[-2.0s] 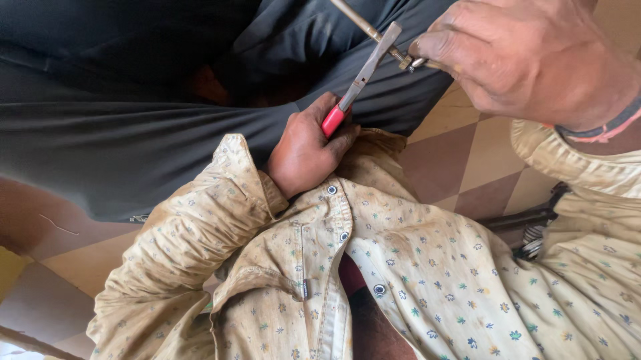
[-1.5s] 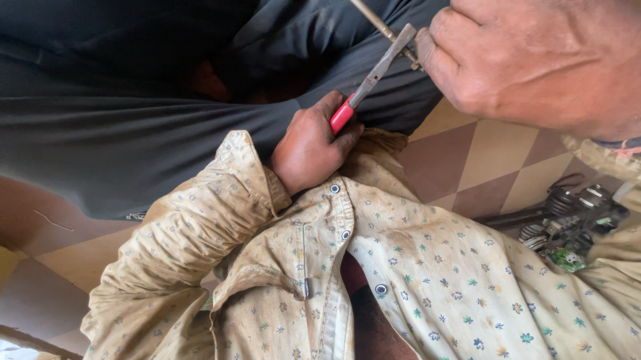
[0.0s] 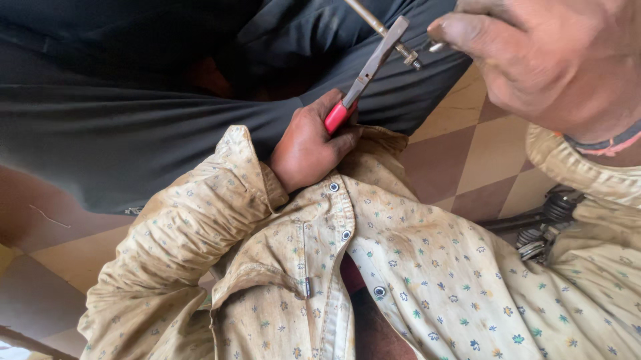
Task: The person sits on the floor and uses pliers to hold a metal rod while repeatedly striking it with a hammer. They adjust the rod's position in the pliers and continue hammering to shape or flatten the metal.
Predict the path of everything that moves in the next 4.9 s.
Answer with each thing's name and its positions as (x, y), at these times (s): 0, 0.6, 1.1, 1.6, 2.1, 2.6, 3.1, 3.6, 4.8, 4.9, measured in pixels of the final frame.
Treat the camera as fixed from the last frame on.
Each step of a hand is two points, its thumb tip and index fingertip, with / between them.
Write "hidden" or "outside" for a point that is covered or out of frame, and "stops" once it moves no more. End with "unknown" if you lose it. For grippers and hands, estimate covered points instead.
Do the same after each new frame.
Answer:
red-handled pliers: (362, 80) (380, 84) (381, 87) (368, 87) (369, 77) (360, 72) (362, 71) (363, 72) (353, 71) (352, 72)
metal rod with nut: (375, 23) (400, 27) (399, 30) (385, 30) (383, 21) (400, 27) (399, 20) (402, 23) (361, 9) (362, 10)
small steel wrench: (436, 47) (436, 60) (435, 54) (470, 71) (444, 68) (441, 61) (422, 61) (424, 47) (392, 92) (390, 93)
left hand: (358, 136)/(349, 120) (369, 136)/(361, 122) (367, 142)/(361, 128) (366, 145)/(356, 133) (366, 137)/(357, 121) (372, 130)/(357, 121) (373, 130)/(360, 118) (373, 132)/(361, 118) (371, 129)/(367, 106) (372, 132)/(369, 106)
right hand: (454, 43)/(455, 33) (486, 58)/(456, 25) (440, 56)/(439, 39) (422, 86)/(457, 44) (412, 45)/(433, 41) (466, 18)/(434, 41) (424, 53)/(413, 54) (432, 44)/(426, 43) (410, 69)/(396, 63) (405, 66)/(394, 66)

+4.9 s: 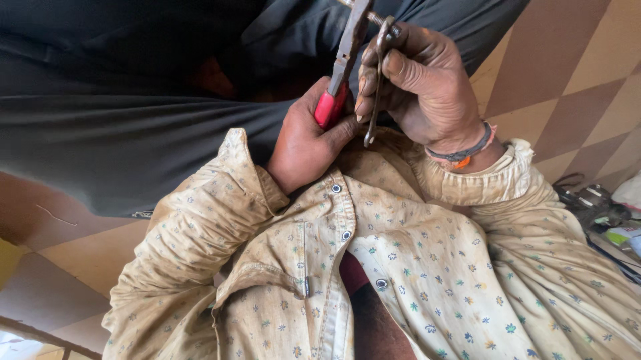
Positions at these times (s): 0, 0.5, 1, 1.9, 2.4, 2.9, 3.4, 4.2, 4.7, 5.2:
red-handled pliers: (342, 65) (345, 67) (339, 65) (350, 68) (326, 31) (324, 42) (317, 42) (315, 32) (301, 27) (321, 47)
metal rod with nut: (349, 4) (353, 6) (344, 4) (360, 11) outside outside outside outside outside outside
small steel wrench: (378, 84) (398, 63) (380, 74) (404, 41) (418, 20) (425, 46) (409, 80) (398, 69) (355, 19) (384, 23)
left hand: (363, 123)/(359, 97) (362, 124)/(346, 113) (358, 121)/(354, 98) (354, 123)/(340, 109) (320, 71)/(304, 50) (295, 70)/(292, 41) (289, 64)/(280, 38) (283, 56)/(274, 27) (301, 62)/(295, 46) (325, 101)/(309, 89)
right hand: (391, 57)/(381, 58) (386, 64)/(391, 48) (392, 56)/(385, 61) (436, 32)/(402, 13) (422, 39)/(425, 16) (419, 59)/(412, 56) (393, 63)/(384, 61) (388, 50)/(370, 41) (354, 36)/(347, 35) (398, 19)/(402, 0)

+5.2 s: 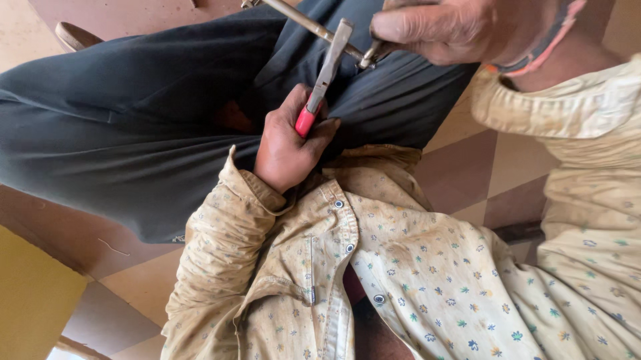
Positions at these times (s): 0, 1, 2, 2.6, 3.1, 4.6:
red-handled pliers: (324, 80) (306, 66) (311, 69) (310, 87) (321, 97) (326, 91)
metal rod with nut: (311, 25) (253, 16) (280, 19) (276, 43) (290, 50) (300, 41)
small steel wrench: (375, 52) (364, 73) (338, 39) (331, 50) (345, 53) (349, 50)
left hand: (333, 126)/(317, 118) (306, 96)/(295, 81) (352, 113)/(335, 107) (355, 135)/(336, 138) (361, 144)/(345, 143) (367, 137)/(349, 135)
right hand: (387, 46)/(387, 30) (383, 59)/(350, 93) (342, 56)/(342, 38) (337, 63)/(348, 43) (353, 59)/(348, 39) (355, 63)/(353, 48)

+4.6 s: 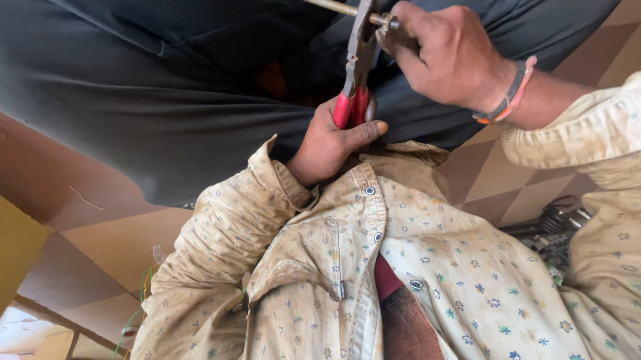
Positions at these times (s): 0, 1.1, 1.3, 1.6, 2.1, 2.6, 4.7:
red-handled pliers: (355, 70) (372, 78) (368, 80) (357, 77) (365, 74) (355, 75) (349, 95)
metal rod with nut: (340, 8) (321, 1) (323, 2) (325, 7) (329, 6) (332, 6) (376, 46)
small steel wrench: (389, 32) (374, 14) (378, 13) (378, 18) (386, 16) (383, 23) (393, 46)
left hand: (387, 128)/(368, 122) (375, 124)/(354, 122) (377, 125)/(357, 123) (377, 128)/(359, 124) (379, 130)/(361, 123) (379, 126)/(360, 125) (380, 140)/(360, 137)
right hand: (391, 47)/(394, 31) (396, 15)/(376, 10) (393, 17)/(374, 14) (398, 18)/(380, 15) (401, 13)/(384, 13) (393, 30)/(382, 27) (411, 59)/(395, 44)

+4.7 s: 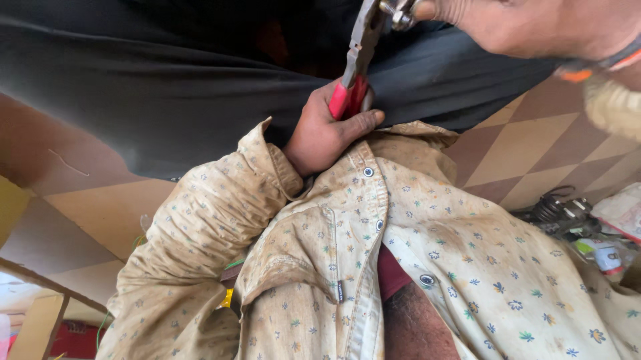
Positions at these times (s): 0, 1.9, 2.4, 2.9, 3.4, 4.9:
red-handled pliers: (357, 58) outside stops
metal rod with nut: (387, 8) hidden hidden outside outside outside
small steel wrench: (405, 12) outside outside outside hidden outside

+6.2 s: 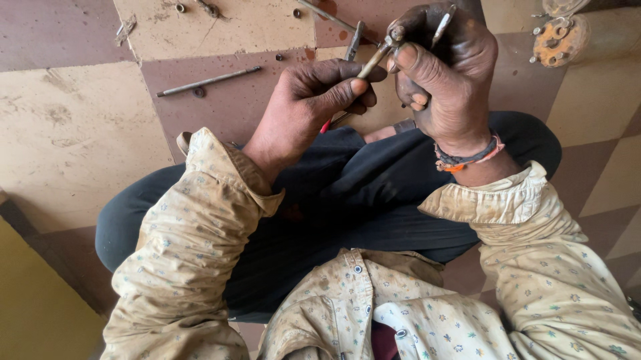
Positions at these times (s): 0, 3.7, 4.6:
metal rod with nut: (372, 63) outside outside
small steel wrench: (442, 27) hidden (326, 96)
long dark metal tube: (471, 9) hidden outside
left hand: (359, 85)/(376, 75) outside outside
right hand: (406, 48)/(403, 44) outside outside

